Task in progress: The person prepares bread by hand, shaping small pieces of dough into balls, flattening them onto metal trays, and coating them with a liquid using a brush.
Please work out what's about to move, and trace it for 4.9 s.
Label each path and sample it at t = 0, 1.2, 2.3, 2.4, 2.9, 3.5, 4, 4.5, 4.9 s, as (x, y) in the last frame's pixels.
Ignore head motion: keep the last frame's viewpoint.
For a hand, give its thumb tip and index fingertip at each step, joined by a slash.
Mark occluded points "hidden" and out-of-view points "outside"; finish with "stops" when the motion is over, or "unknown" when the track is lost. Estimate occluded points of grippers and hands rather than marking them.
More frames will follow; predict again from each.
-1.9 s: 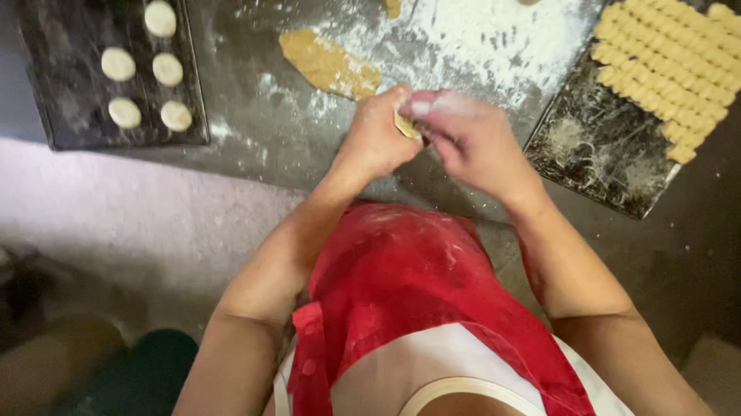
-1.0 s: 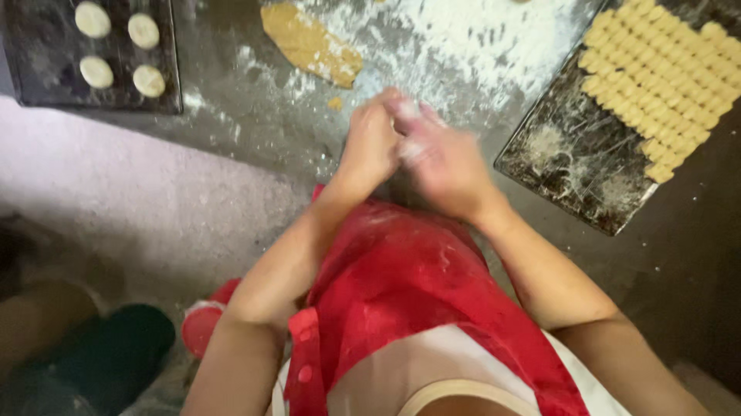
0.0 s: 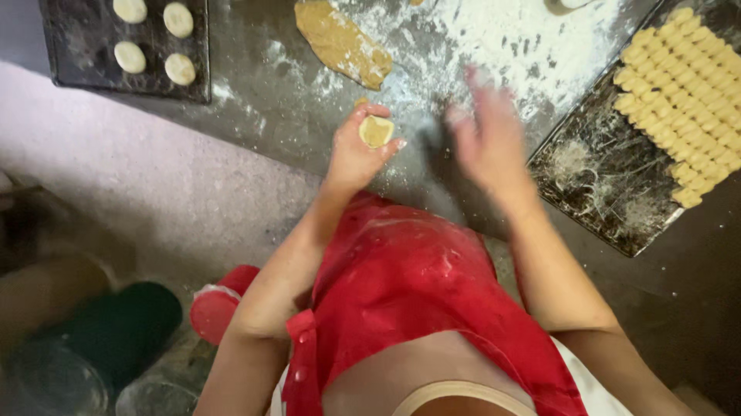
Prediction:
small round filled dough piece: (375, 131) (424, 129) (433, 119) (433, 119) (411, 102) outside stops
left hand: (400, 142)/(384, 117) (429, 145)/(426, 123) (365, 140)/(377, 121) (363, 139)/(373, 122) (350, 133)/(355, 117) (217, 121)/(214, 104) (220, 1)/outside (384, 62)/(395, 42) (529, 194)/(545, 180)
right hand: (456, 112)/(472, 70) (429, 138)/(430, 129) (479, 62)/(501, 39) (481, 76)/(486, 60) (408, 105)/(423, 92) (214, 42)/(201, 34) (455, 181)/(453, 161) (533, 222)/(537, 210) (652, 150)/(664, 147)

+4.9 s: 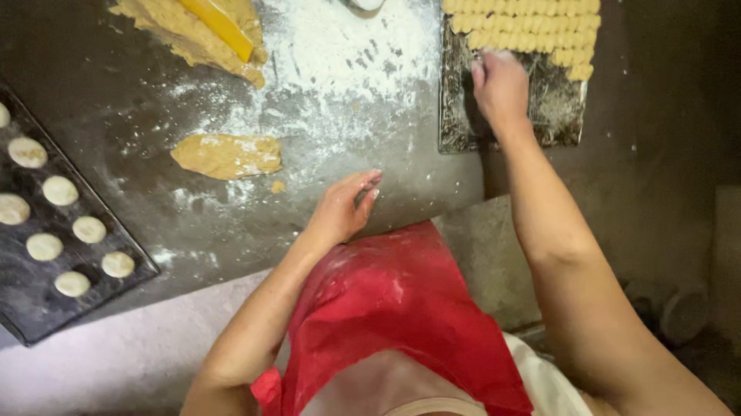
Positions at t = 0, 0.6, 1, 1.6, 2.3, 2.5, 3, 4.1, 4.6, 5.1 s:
small round filled dough piece: hidden (306, 167) (317, 168) (318, 174) (320, 181) (329, 179) (311, 228) (201, 259) (200, 217) (184, 228)
left hand: (374, 194)/(377, 174) (312, 180)/(304, 163) (322, 185)/(312, 168) (285, 224)/(281, 208) (316, 183)/(313, 168) (317, 175)/(315, 166) (334, 224)/(322, 217) (226, 267)/(212, 254) (221, 218)/(212, 199) (217, 228)/(200, 197)
right hand: (473, 69)/(481, 59) (333, 102)/(362, 48) (321, 106)/(345, 57) (290, 146)/(296, 105) (321, 139)/(319, 120) (335, 153)/(321, 139) (326, 145)/(316, 135) (221, 179)/(210, 165) (197, 231)/(191, 213) (181, 228)/(135, 198)

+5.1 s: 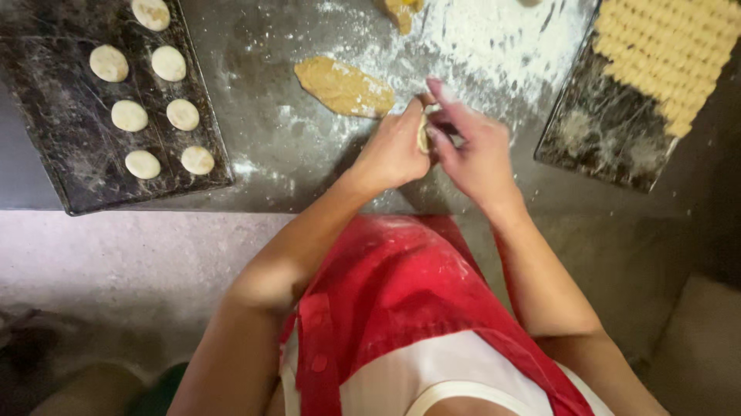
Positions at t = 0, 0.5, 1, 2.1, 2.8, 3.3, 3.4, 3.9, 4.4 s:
small round filled dough piece: (425, 133) (427, 129) hidden (415, 153) (328, 143) (216, 73) (194, 59) outside outside
left hand: (435, 147)/(430, 112) (448, 137)/(430, 116) (448, 141)/(440, 134) (370, 158)/(377, 151) (335, 202)/(335, 185) (190, 256)/(181, 243) (195, 255)/(190, 239) (355, 177)/(358, 157) (473, 171)/(474, 153)
right hand: (433, 131)/(436, 82) (473, 118)/(465, 91) (460, 151)/(448, 140) (433, 113)/(431, 104) (329, 148)/(324, 127) (69, 71)/(58, 74) (160, 133)/(139, 132) (462, 199)/(461, 188) (590, 65)/(594, 56)

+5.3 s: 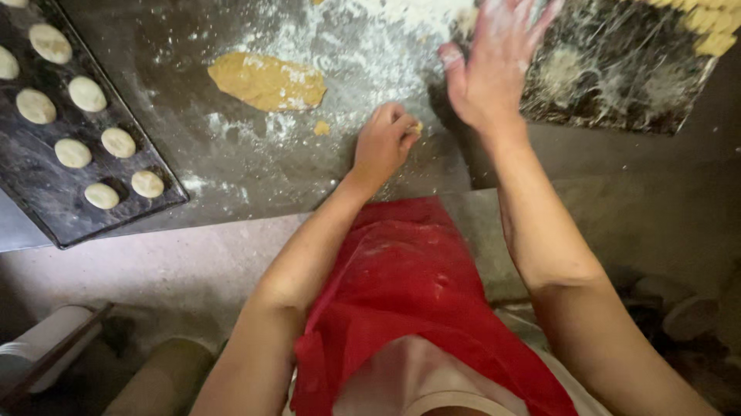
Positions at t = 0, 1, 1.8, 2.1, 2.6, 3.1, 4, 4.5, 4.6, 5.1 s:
small round filled dough piece: (413, 129) (431, 139) (399, 184) (390, 203) (333, 214) (288, 189) (320, 159) (319, 147) (328, 137) (299, 157)
left hand: (416, 139)/(412, 126) (371, 177)/(371, 164) (378, 176)/(374, 164) (414, 208)/(397, 204) (353, 226)/(339, 218) (298, 208)/(287, 192) (333, 178)/(323, 155) (331, 146)/(313, 129) (348, 160)/(314, 134) (295, 150)/(310, 165)
right hand: (440, 53)/outside (371, 124)/(387, 80) (401, 186)/(395, 165) (414, 58)/(399, 39) (302, 111)/(290, 89) (303, 112)/(297, 100) (316, 197)/(295, 184) (313, 191)/(306, 129) (348, 138)/(338, 83) (317, 173)/(310, 158)

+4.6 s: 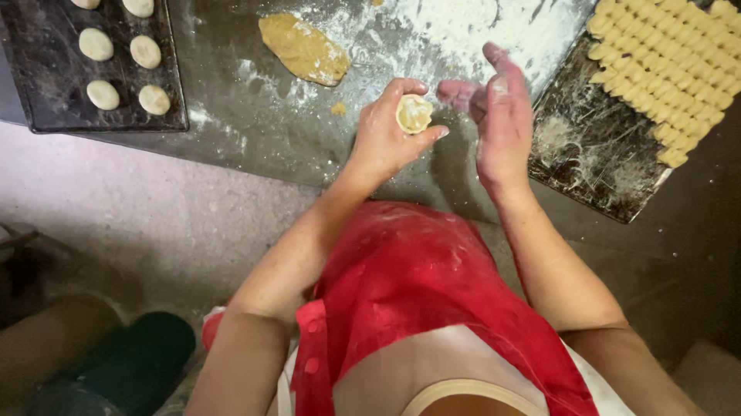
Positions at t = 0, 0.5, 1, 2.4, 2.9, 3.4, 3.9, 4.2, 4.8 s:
small round filled dough piece: (413, 113) (354, 136) hidden (407, 152) (307, 65) outside outside stops
left hand: (436, 131)/(417, 99) (364, 123)/(367, 145) (378, 144)/(380, 140) (395, 164)/(402, 143) (289, 108)/(264, 73) (156, 122)/(138, 102) (256, 90)/(252, 67) (408, 118)/(413, 96) (481, 172)/(482, 148)
right hand: (485, 87)/(478, 50) (390, 142)/(387, 128) (387, 158)/(387, 147) (409, 169)/(413, 152) (314, 68)/(305, 49) outside (355, 148)/(351, 143) (515, 154)/(520, 140) (623, 87)/(627, 86)

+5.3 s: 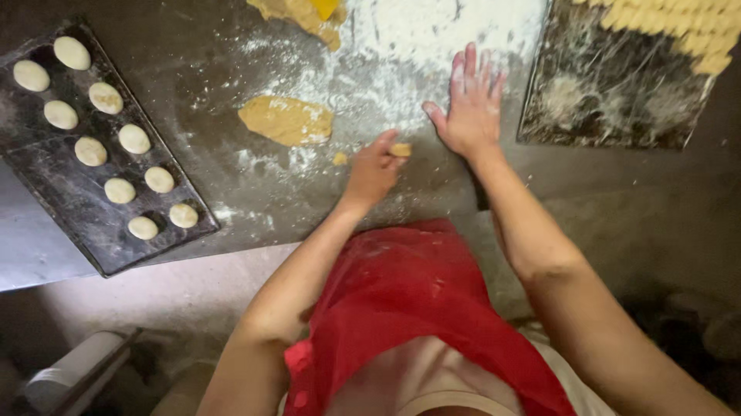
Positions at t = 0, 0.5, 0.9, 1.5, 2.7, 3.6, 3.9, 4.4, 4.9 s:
small round filled dough piece: (399, 150) (401, 153) (402, 156) (405, 159) (257, 224) (277, 190) (295, 190) (245, 214) (206, 233)
left hand: (400, 158)/(396, 135) (388, 179)/(391, 164) (396, 195)/(397, 179) (400, 163)/(393, 141) (256, 232)/(242, 206) (287, 201)/(281, 180) (311, 203)/(312, 169) (300, 202)/(296, 189) (222, 227)/(205, 220)
right hand: (425, 86)/(468, 32) (403, 118)/(434, 72) (412, 102)/(429, 59) (425, 107)/(414, 91) (278, 136)/(267, 119) (306, 185)/(298, 162) (295, 212)/(280, 201) (259, 243)/(247, 210) (250, 134)/(250, 128)

